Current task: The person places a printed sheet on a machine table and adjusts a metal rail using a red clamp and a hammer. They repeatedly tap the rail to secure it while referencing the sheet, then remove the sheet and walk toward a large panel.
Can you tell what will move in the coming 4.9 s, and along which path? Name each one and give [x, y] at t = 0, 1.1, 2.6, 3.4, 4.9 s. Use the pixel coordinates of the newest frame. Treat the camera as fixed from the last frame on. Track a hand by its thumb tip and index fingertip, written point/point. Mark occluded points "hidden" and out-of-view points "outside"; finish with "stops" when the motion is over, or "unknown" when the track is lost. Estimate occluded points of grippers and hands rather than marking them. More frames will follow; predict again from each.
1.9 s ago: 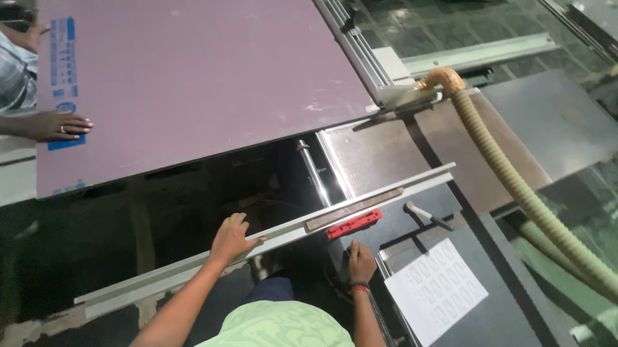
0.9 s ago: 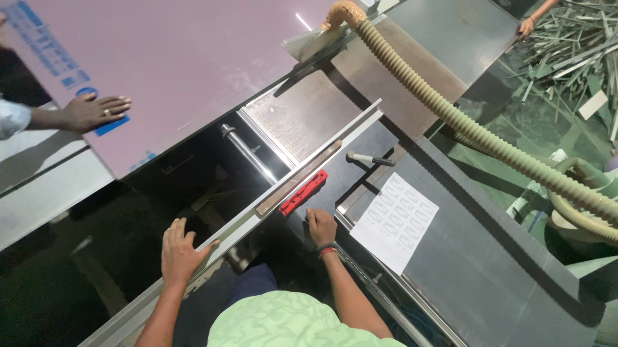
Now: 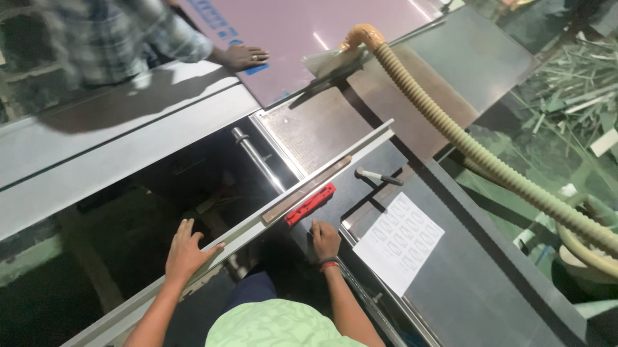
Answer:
left hand: [223, 246]/[200, 236] [223, 246]/[200, 237] [228, 234]/[208, 232] [222, 245]/[199, 238] outside
right hand: [315, 220]/[314, 229] [316, 220]/[315, 229] [306, 196]/[309, 203] [314, 222]/[314, 230] [312, 223]/[314, 230]

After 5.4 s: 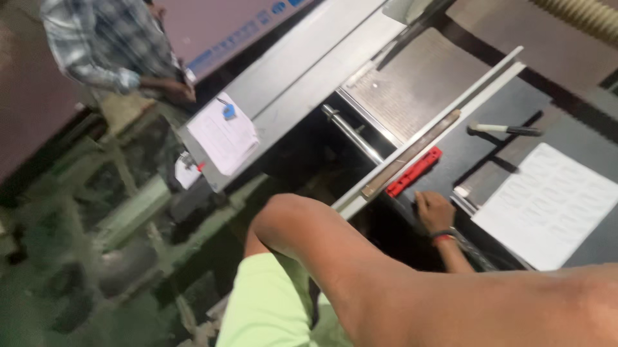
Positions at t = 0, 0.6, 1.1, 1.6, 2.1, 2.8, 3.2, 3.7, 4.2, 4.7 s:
right hand: [417, 194]/[421, 199] [414, 193]/[417, 200] [415, 194]/[419, 202] [416, 194]/[420, 200] [416, 193]/[419, 199] [419, 191]/[424, 200] [421, 188]/[426, 197] [425, 194]/[428, 203] [523, 239]/[517, 253] [544, 132]/[540, 119]

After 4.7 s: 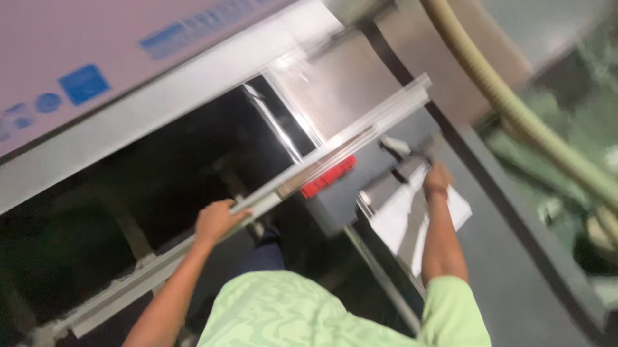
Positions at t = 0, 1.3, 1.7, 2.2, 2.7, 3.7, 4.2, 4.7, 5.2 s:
white printed sheets: [417, 214] [182, 131] [236, 187] [268, 162] [303, 138] [236, 164] [266, 169] [274, 167] [267, 166]
long aluminium fence rail: [266, 198] [266, 198] [266, 198] [266, 198] [266, 198] [266, 198] [266, 198] [265, 199] [281, 186]
left hand: [252, 212]/[234, 206] [146, 173]/[159, 162] [229, 197]/[235, 192] [247, 174]/[252, 152] [260, 168]/[243, 119] [209, 178]/[229, 163] [241, 194]/[253, 186] [276, 198]/[267, 191] [276, 200]/[267, 188]
right hand: [430, 156]/[429, 145] [341, 248]/[330, 252] [331, 231]/[321, 228] [319, 239]/[311, 249] [322, 231]/[306, 234] [346, 223]/[351, 207] [383, 273]/[381, 253] [421, 219]/[430, 209] [394, 163]/[417, 171]

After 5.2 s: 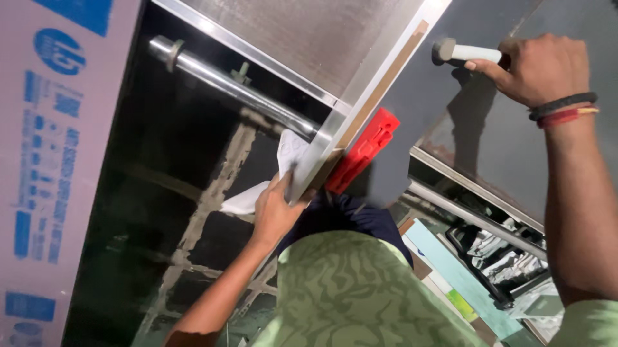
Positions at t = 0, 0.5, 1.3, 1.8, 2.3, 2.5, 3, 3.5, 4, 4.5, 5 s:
white printed sheets: [282, 169] [286, 166] [330, 186] [334, 190] [335, 194] [339, 192] [340, 189] [338, 186] [331, 179] stops
long aluminium fence rail: [309, 173] [317, 171] [359, 191] [365, 193] [369, 195] [370, 194] [364, 199] [361, 204] [358, 200] stops
hammer-like black and white lever: [497, 57] [504, 65] [555, 121] [555, 121] [555, 121] [555, 121] [555, 121] [552, 139] [551, 124] [551, 131] [554, 138]
left hand: [312, 193]/[290, 171] [315, 197]/[296, 171] [356, 220]/[338, 191] [358, 221]/[341, 192] [362, 223]/[346, 195] [364, 222]/[346, 195] [363, 223]/[345, 199] [359, 225]/[341, 198] [359, 222]/[339, 196] stops
right hand: [467, 68]/[510, 65] [478, 76]/[511, 79] [490, 118]/[511, 103] [365, 124]/[371, 126] [374, 126]/[379, 130] [367, 126]/[373, 129] [551, 117]/[546, 108] [535, 148]/[539, 137] [533, 132]/[536, 119] [532, 139]/[533, 137] [532, 144]/[538, 138]

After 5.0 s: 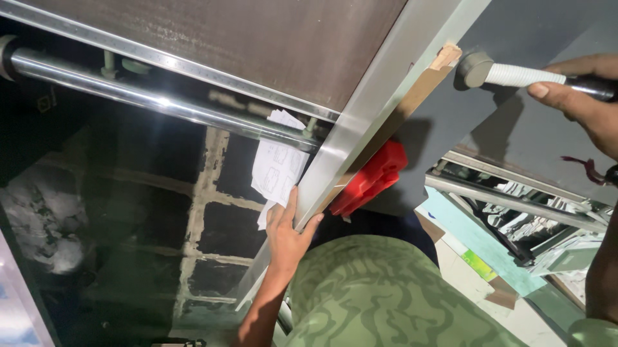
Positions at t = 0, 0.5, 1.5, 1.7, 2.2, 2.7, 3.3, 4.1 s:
long aluminium fence rail: [315, 189] [314, 184] [309, 177] [310, 177] [311, 178] stops
hammer-like black and white lever: [562, 81] [554, 63] [511, 50] [511, 50] [518, 55] [516, 36] [519, 48] [505, 30]
right hand: [532, 93]/[543, 82] [530, 77]/[539, 83] [482, 67]/[525, 56] [479, 68]/[524, 53] [487, 65]/[536, 59] [482, 53]/[525, 36] [483, 64]/[530, 49] [482, 50]/[507, 32]

